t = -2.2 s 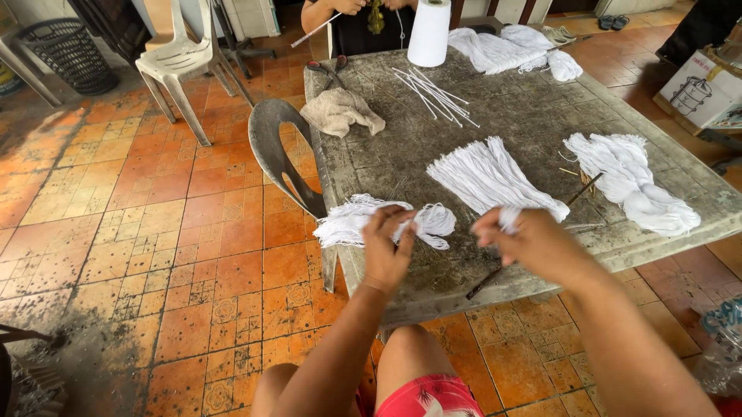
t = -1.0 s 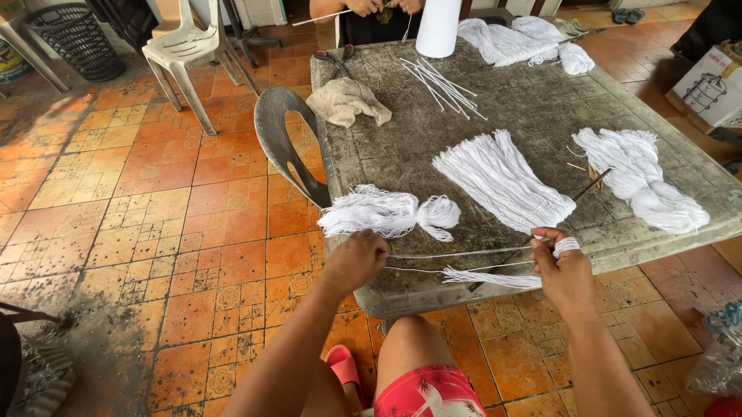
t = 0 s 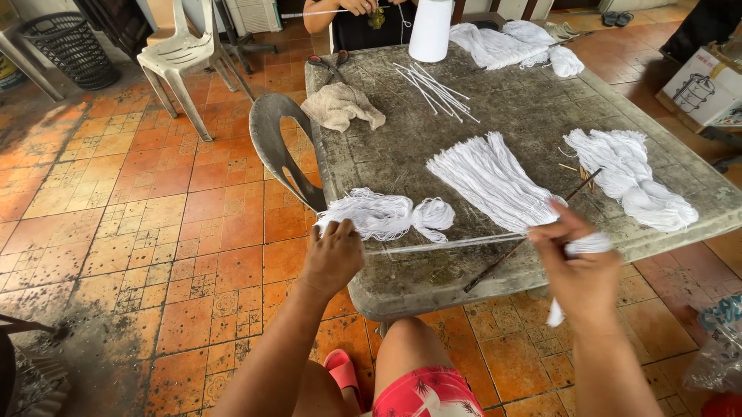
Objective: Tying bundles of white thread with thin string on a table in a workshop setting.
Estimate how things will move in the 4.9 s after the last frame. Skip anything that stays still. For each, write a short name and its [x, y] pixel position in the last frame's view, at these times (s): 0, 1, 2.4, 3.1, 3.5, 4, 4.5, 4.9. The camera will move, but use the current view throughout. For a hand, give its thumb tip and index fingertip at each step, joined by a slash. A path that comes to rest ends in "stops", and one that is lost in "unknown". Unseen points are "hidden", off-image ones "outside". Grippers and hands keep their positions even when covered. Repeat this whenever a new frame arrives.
small bunch of white threads: [576, 253] [499, 283] [480, 283] [479, 273] [593, 209] [459, 194] [667, 129] [518, 261]
left hand: [354, 243]/[350, 245] [448, 268]/[446, 268] [438, 266]/[436, 270] [456, 275]/[459, 291] [416, 212]/[411, 204] [418, 224]/[411, 216] [414, 225]/[408, 212] [435, 231]/[433, 231]
right hand: [534, 238]/[538, 235] [452, 269]/[462, 241] [448, 272]/[448, 263] [444, 271]/[470, 214] [563, 183]/[563, 176] [448, 205]/[445, 201] [651, 95]/[650, 99] [492, 227]/[487, 232]

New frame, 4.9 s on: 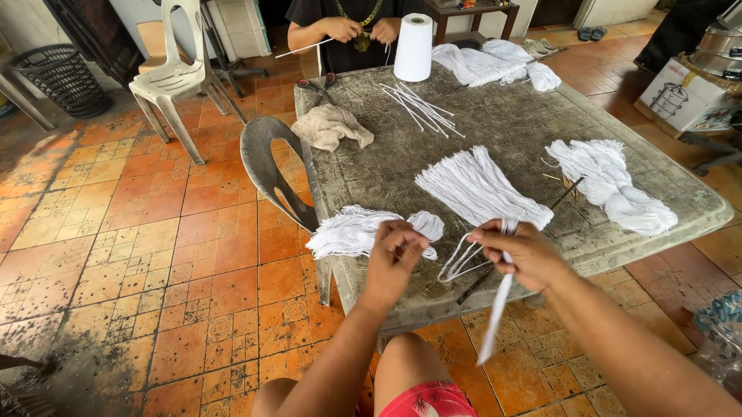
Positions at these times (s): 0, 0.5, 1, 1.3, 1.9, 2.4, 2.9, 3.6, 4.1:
small bunch of white threads: [507, 269] [481, 268] [474, 278] [470, 272] [679, 235] [523, 291] [494, 287] [513, 297] [516, 295]
left hand: [425, 242]/[423, 242] [438, 259]/[436, 258] [421, 264]/[435, 258] [444, 258]/[443, 256] [219, 209]/[227, 214] [417, 182]/[426, 178] [426, 271]/[432, 285] [353, 275]/[353, 272] [361, 275]/[354, 274]
right hand: [480, 236]/[476, 241] [452, 261]/[450, 267] [452, 257]/[447, 260] [443, 248]/[439, 250] [740, 198]/[730, 186] [503, 277]/[496, 282] [485, 256]/[478, 260] [512, 268]/[507, 269] [520, 263]/[516, 260]

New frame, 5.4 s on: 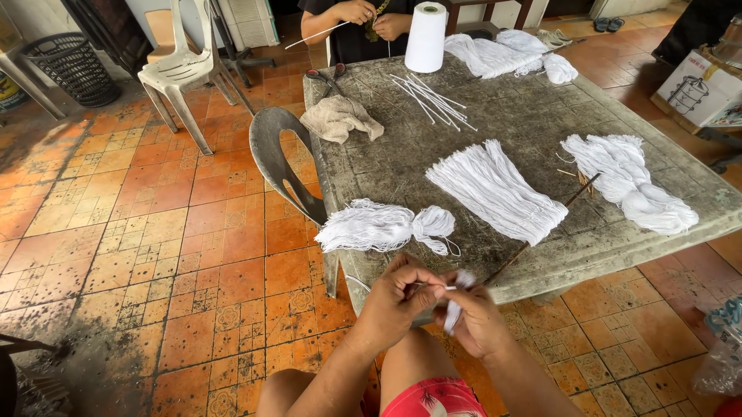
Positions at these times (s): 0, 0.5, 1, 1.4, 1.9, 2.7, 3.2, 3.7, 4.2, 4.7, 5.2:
small bunch of white threads: [457, 299] [463, 291] [470, 295] [461, 298] [623, 273] [463, 288] [533, 289] [535, 287] [496, 241] [500, 250] [549, 254]
left hand: [441, 291]/[441, 288] [422, 278]/[423, 271] [431, 280]/[434, 289] [441, 281]/[439, 285] [396, 231]/[399, 231] [434, 247]/[440, 242] [378, 257]/[370, 271] [422, 275]/[418, 271] [378, 259]/[375, 258] [381, 283]/[377, 285] [369, 273]/[366, 272]
right hand: [438, 291]/[442, 285] [440, 285]/[436, 283] [443, 288]/[438, 277] [470, 284]/[434, 251] [647, 240]/[659, 209] [441, 273]/[433, 273] [518, 268]/[514, 270] [521, 261]/[518, 262] [505, 195]/[501, 203] [507, 204]/[501, 213] [545, 226]/[540, 226]

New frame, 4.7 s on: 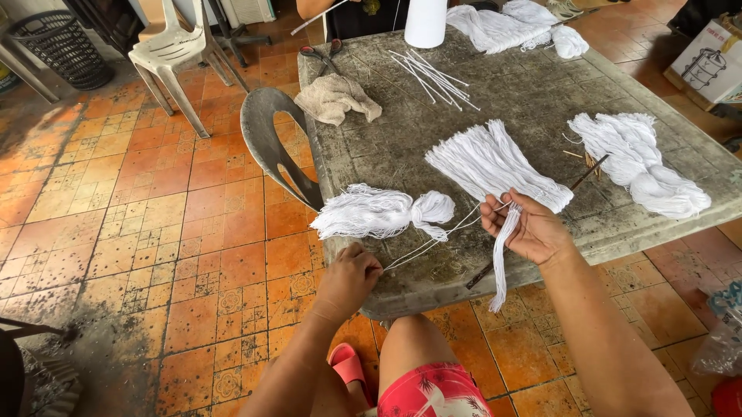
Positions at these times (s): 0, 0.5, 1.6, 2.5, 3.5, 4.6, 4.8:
small bunch of white threads: [502, 237] [553, 242] [435, 326] [464, 282] [585, 249] [491, 262] [523, 246]
left hand: [378, 272]/[373, 273] [365, 261]/[362, 260] [444, 305]/[446, 297] [426, 275]/[426, 275] [422, 267]/[429, 269] [417, 230]/[425, 214] [418, 230]/[425, 213]
right hand: [510, 188]/[504, 198] [550, 212]/[545, 213] [426, 289]/[418, 292] [437, 276]/[434, 268] [634, 205]/[670, 174] [466, 243]/[465, 244] [521, 220]/[514, 221]

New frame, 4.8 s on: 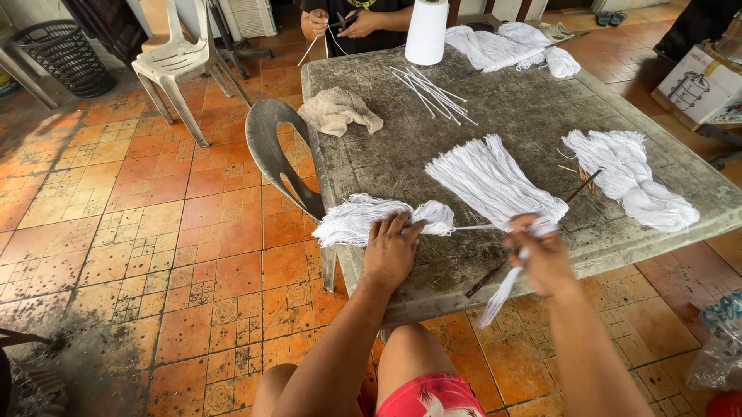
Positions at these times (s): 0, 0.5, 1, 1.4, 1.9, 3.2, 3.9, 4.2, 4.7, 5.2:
small bunch of white threads: [521, 257] [569, 235] [486, 274] [510, 285] [514, 283] [534, 263] [477, 272] [437, 307] [460, 281] [462, 277]
left hand: [417, 240]/[424, 224] [429, 237]/[438, 226] [444, 254]/[445, 258] [386, 260]/[385, 261] [392, 263]/[389, 263] [359, 252]/[356, 250] [435, 267]/[434, 264] [433, 275]/[433, 273] [431, 275]/[429, 275] [439, 268]/[437, 264]
right hand: [518, 232]/[512, 232] [534, 243]/[527, 245] [477, 252]/[473, 257] [523, 253]/[522, 263] [530, 251]/[528, 260] [492, 256]/[496, 249] [458, 262]/[444, 256] [429, 278]/[421, 275] [442, 259]/[439, 259] [471, 252]/[462, 261]

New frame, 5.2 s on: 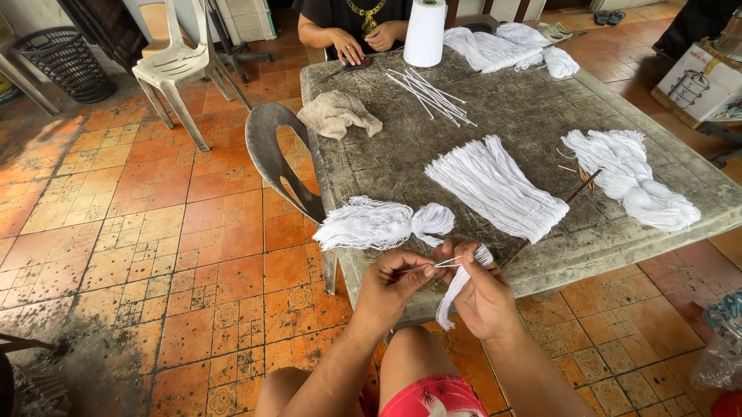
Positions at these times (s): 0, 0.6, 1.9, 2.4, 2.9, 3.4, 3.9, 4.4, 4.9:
small bunch of white threads: [461, 278] [575, 262] [469, 268] [655, 197] [504, 268] [533, 252] [530, 266] [526, 269] [555, 260]
left hand: [438, 269]/[436, 266] [430, 270]/[429, 268] [399, 240]/[404, 227] [404, 241]/[405, 222] [436, 252]/[444, 260] [365, 252]/[364, 251] [376, 261]/[374, 264] [372, 268]/[371, 270] [374, 271]/[366, 263]
right hand: [470, 253]/[462, 262] [663, 216]/[666, 194] [453, 239]/[452, 234] [621, 193]/[622, 212] [490, 237]/[483, 237] [516, 243]/[508, 249] [513, 244]/[507, 249] [507, 248]/[502, 250] [535, 236]/[535, 232]

